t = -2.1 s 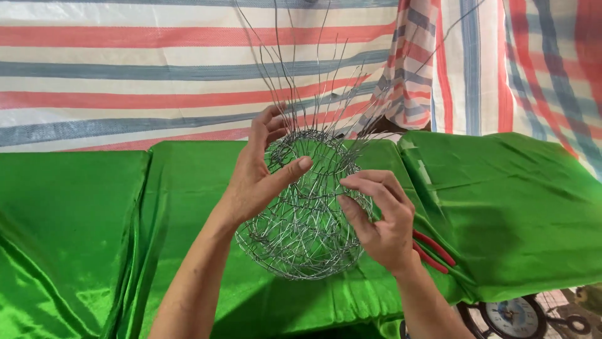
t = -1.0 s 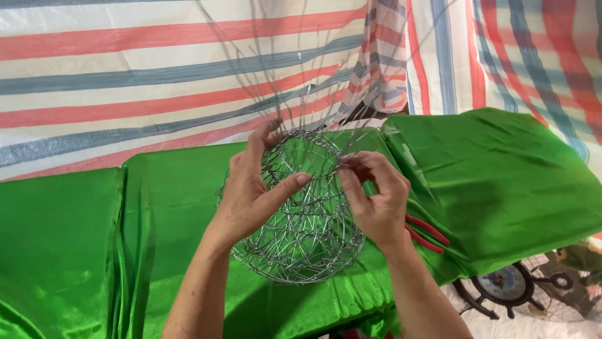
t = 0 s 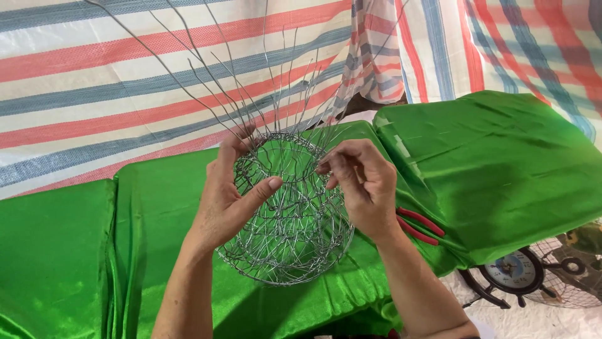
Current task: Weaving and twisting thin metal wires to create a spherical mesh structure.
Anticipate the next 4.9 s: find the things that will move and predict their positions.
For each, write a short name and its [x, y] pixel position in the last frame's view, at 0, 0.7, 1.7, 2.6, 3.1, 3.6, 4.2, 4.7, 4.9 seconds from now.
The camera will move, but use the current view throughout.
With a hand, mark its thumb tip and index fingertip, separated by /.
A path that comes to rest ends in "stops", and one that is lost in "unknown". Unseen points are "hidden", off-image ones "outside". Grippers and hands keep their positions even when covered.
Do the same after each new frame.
spherical wire mesh basket: [285, 210] [267, 209] [256, 212] [251, 209] stops
left hand: [278, 181]/[254, 127] [261, 171]/[246, 124] [274, 178]/[229, 123] [275, 167]/[230, 114] [268, 161]/[219, 111] [272, 162]/[227, 108] stops
right hand: [334, 160]/[330, 158] [289, 209]/[289, 199] [294, 206]/[286, 176] [295, 203]/[291, 174] [291, 206]/[285, 191] [290, 211]/[292, 198] [295, 212]/[295, 188] [307, 185]/[294, 163] [301, 180]/[298, 163]

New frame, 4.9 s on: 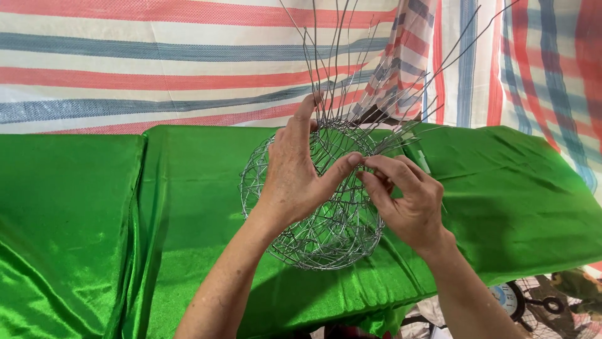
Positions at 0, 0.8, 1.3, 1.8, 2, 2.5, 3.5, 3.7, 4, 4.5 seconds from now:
spherical wire mesh basket: [313, 196] [326, 193] [343, 197] [344, 201] [351, 203] [338, 203] [336, 214] [328, 208] [317, 199] [307, 195]
left hand: [357, 156]/[319, 94] [342, 161]/[313, 106] [363, 191]/[316, 118] [359, 196]/[315, 123] [362, 201]/[315, 124] [375, 181]/[312, 133] [338, 162]/[319, 141] [337, 163]/[327, 138] [338, 171]/[334, 146] [324, 146]/[331, 139]
right hand: [363, 177]/[367, 160] [359, 174]/[361, 153] [362, 185]/[358, 158] [375, 198]/[374, 169] [410, 171]/[411, 149] [372, 175]/[369, 139] [379, 175]/[374, 138] [376, 171]/[373, 136] [375, 169]/[375, 135] [382, 175]/[377, 145]

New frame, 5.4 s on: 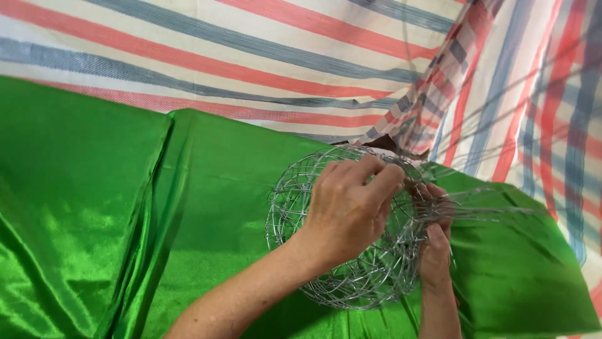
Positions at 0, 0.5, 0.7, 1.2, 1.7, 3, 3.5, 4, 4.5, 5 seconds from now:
spherical wire mesh basket: [346, 227] [357, 229] [362, 232] [363, 234] [362, 234] [359, 235] [365, 236] [354, 237] [390, 251] [395, 253]
left hand: [394, 181]/[395, 181] [399, 188]/[399, 178] [408, 175]/[409, 158] [402, 175]/[409, 172] [402, 171]/[411, 170] [409, 204]/[420, 189] [430, 199]/[426, 200] [450, 232]/[409, 141] [432, 242]/[406, 164] [426, 233]/[413, 174]
right hand: [430, 223]/[430, 189] [430, 229]/[428, 192] [429, 229]/[425, 191] [429, 229]/[425, 192] [428, 230]/[424, 193] [431, 226]/[425, 191] [432, 227]/[427, 192] [431, 233]/[424, 194] [443, 226]/[429, 183] [412, 224]/[398, 164]

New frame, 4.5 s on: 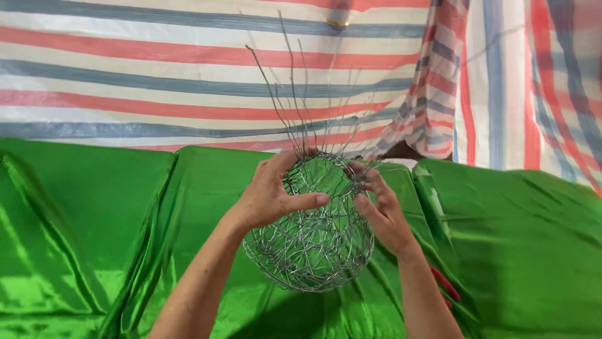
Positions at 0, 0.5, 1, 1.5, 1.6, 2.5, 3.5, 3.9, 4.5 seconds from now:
spherical wire mesh basket: [309, 223] [318, 226] [316, 227] [323, 222] [323, 221] [324, 221] [330, 216] [334, 218] [334, 220]
left hand: [327, 206]/[310, 148] [327, 200]/[318, 156] [337, 207]/[322, 153] [349, 222]/[315, 148] [345, 218]/[310, 151] [339, 214]/[308, 155] [327, 211]/[304, 152] [328, 213]/[304, 153] [323, 216]/[303, 156]
right hand: [356, 197]/[352, 164] [336, 201]/[328, 154] [338, 202]/[333, 159] [354, 192]/[340, 154] [373, 179]/[348, 155] [375, 173]/[350, 159] [357, 178]/[352, 175] [356, 178]/[353, 174] [359, 178]/[357, 174]

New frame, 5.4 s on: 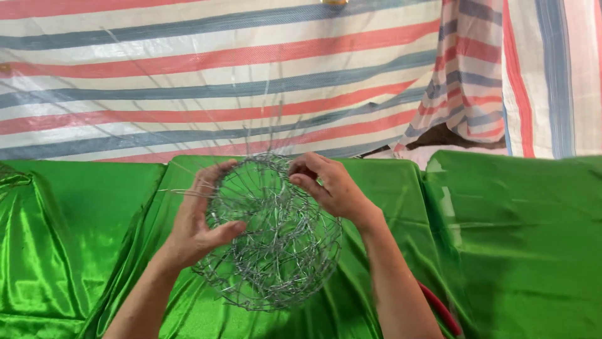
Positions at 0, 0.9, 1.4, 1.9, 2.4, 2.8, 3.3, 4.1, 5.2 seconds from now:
spherical wire mesh basket: [266, 234] [255, 236] [249, 236] stops
red-handled cutting pliers: [438, 310] [438, 310] [438, 310] [438, 310] [404, 283] [420, 270] [458, 184] [464, 95] [449, 113]
left hand: [248, 229]/[232, 162] [241, 231]/[212, 155] [138, 121]/[137, 110] outside [430, 12]/outside outside [386, 47]/[408, 36] [396, 53]/[442, 16] [398, 30]/[389, 54]
right hand: [292, 177]/[290, 171] [271, 194]/[279, 147] [273, 216]/[273, 160] [378, 209]/[388, 183] [401, 291]/[419, 271] [426, 280]/[426, 286] [475, 191]/[464, 196] [477, 112]/[480, 115] [463, 110]/[461, 117]

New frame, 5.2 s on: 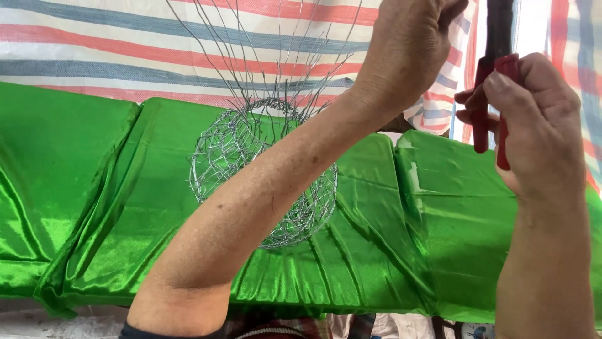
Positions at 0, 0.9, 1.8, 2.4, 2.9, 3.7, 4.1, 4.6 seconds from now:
red-handled cutting pliers: [497, 73] [569, 11] [548, 74] [571, 21] [470, 62] [464, 56] [466, 58] [490, 44]
left hand: outside/[450, 17] [405, 23]/outside [420, 22]/[434, 45] [407, 26]/[438, 13] [406, 26]/[415, 25] [409, 7]/[421, 18] [423, 17]/[435, 13] [414, 29]/[422, 25]
right hand: [494, 77]/[489, 83] [556, 48]/[545, 46] [511, 48]/[511, 50] [546, 41]/[560, 59] [476, 84]/[467, 92] [461, 80]/[463, 73] [461, 78]/[462, 71] [516, 57]/[504, 71]

